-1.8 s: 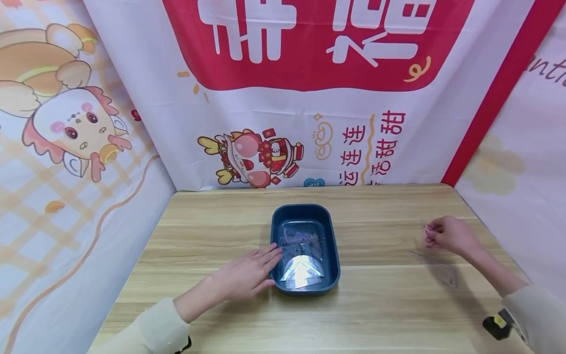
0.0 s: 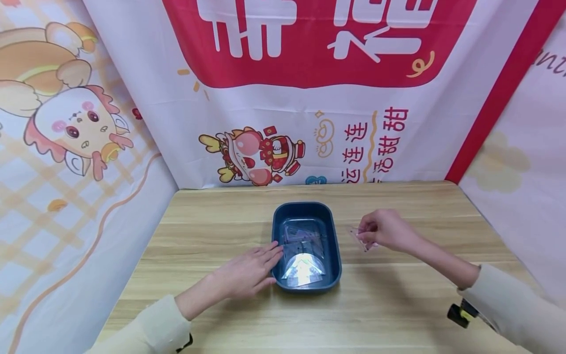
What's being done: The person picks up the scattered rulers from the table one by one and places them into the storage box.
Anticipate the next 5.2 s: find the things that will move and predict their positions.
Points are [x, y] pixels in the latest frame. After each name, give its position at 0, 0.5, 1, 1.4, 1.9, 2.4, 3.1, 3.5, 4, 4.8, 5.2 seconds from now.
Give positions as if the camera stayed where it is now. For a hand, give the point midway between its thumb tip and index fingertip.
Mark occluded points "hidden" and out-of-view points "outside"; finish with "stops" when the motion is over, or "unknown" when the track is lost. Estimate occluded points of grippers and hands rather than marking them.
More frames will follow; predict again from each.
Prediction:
clear ruler with pink print: [362, 239] [337, 241] [321, 253] [311, 261] [306, 267] [308, 271] stops
right hand: [354, 238] [338, 239] [321, 248] [310, 250] [304, 253] [306, 260] [307, 265] [312, 255] [341, 245] [388, 240] [409, 243]

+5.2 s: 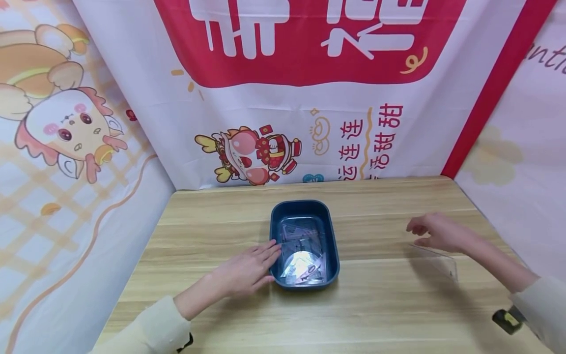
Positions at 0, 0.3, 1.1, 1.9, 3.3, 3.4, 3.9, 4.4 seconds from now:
clear triangular set square: [441, 262] [441, 262] [441, 260] [435, 259] [412, 239] [407, 239] [386, 234] [360, 230]
right hand: [406, 239] [421, 246] [430, 261] [435, 258] [408, 242] [404, 241] [378, 237] [355, 234]

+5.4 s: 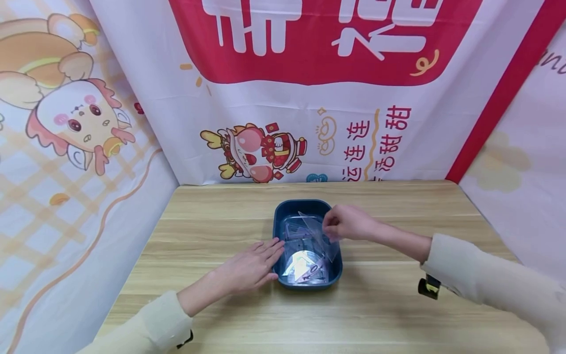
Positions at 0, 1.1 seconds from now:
clear triangular set square: [321, 235] [293, 242]
right hand: [320, 232] [295, 234]

